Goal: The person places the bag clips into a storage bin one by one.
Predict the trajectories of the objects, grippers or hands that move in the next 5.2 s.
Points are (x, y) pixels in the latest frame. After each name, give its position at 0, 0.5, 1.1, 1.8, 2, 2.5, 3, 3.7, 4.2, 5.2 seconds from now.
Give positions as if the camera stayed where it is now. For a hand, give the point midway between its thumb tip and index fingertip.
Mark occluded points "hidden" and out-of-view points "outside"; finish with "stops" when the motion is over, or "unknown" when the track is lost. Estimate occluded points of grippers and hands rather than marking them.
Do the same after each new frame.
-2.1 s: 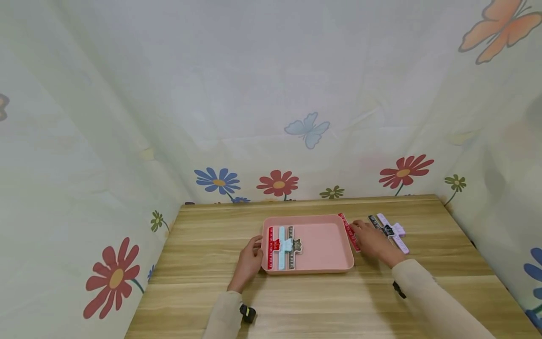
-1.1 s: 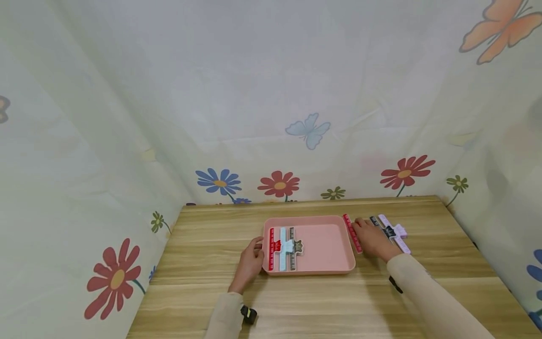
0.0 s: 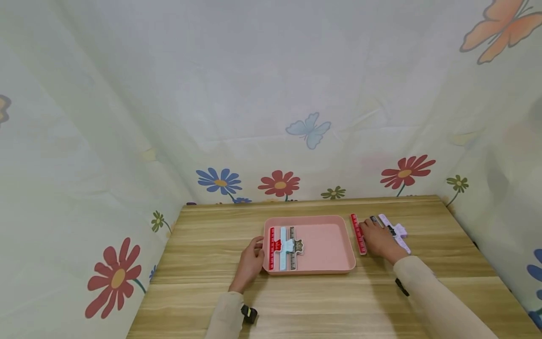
red bag clip: (359, 234) (363, 233) (365, 233) (359, 233) (354, 234) (343, 235) (326, 239) (314, 243) (310, 245) (304, 245)
right hand: (353, 228) (358, 227) (359, 228) (353, 229) (350, 229) (338, 230) (322, 235) (310, 237) (306, 241) (300, 242)

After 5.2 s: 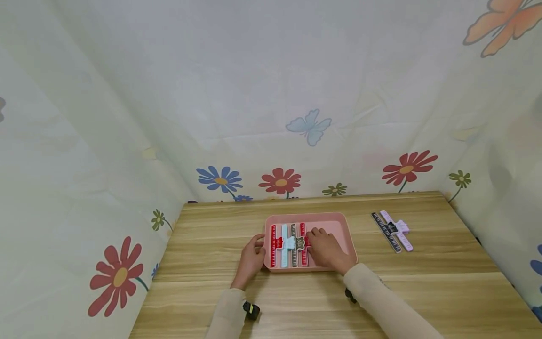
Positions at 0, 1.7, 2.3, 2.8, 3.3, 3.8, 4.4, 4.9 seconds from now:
right hand: (301, 240) (330, 227) (350, 223) (365, 222) (375, 221) (378, 225) stops

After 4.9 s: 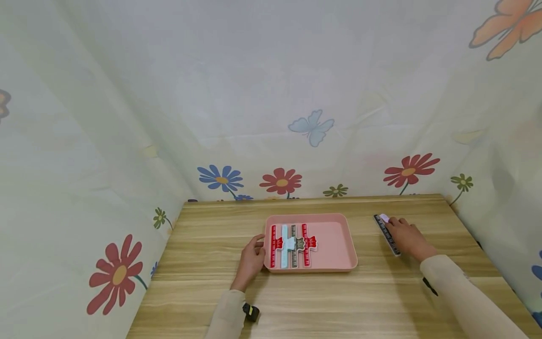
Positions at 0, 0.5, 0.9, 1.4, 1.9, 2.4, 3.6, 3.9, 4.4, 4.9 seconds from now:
black bag clip: (388, 234) (384, 236) (381, 237) (376, 234) (368, 235) (360, 234) (334, 238) (330, 242) (326, 243) (322, 245)
right hand: (380, 229) (378, 231) (376, 231) (371, 229) (363, 230) (355, 229) (330, 234) (325, 236) (322, 239) (318, 242)

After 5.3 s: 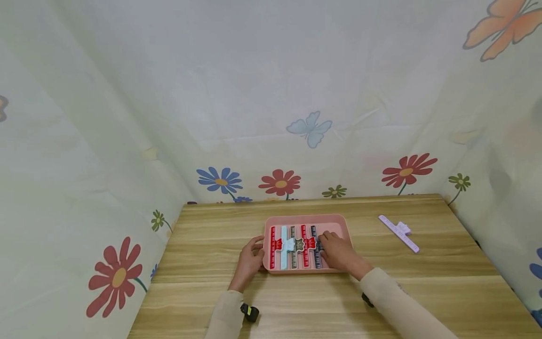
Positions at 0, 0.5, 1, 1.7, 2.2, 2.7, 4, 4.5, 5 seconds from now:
right hand: (313, 243) (311, 241) (315, 239) (338, 232) (365, 232) (383, 227) (391, 224) (390, 226) (384, 226)

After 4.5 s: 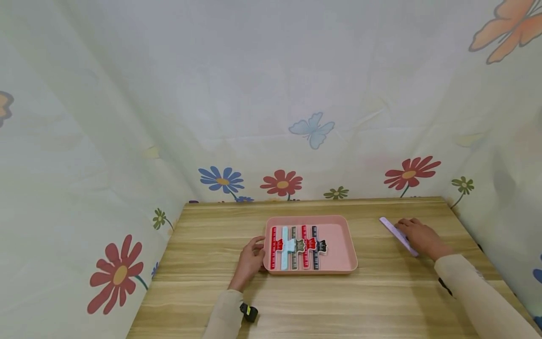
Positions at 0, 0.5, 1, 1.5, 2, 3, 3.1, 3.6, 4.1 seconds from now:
lavender bag clip: (399, 236) (392, 234) (382, 232) (369, 233) (354, 235) (334, 242) stops
right hand: (391, 228) (386, 228) (376, 227) (363, 229) (349, 231) (328, 237) stops

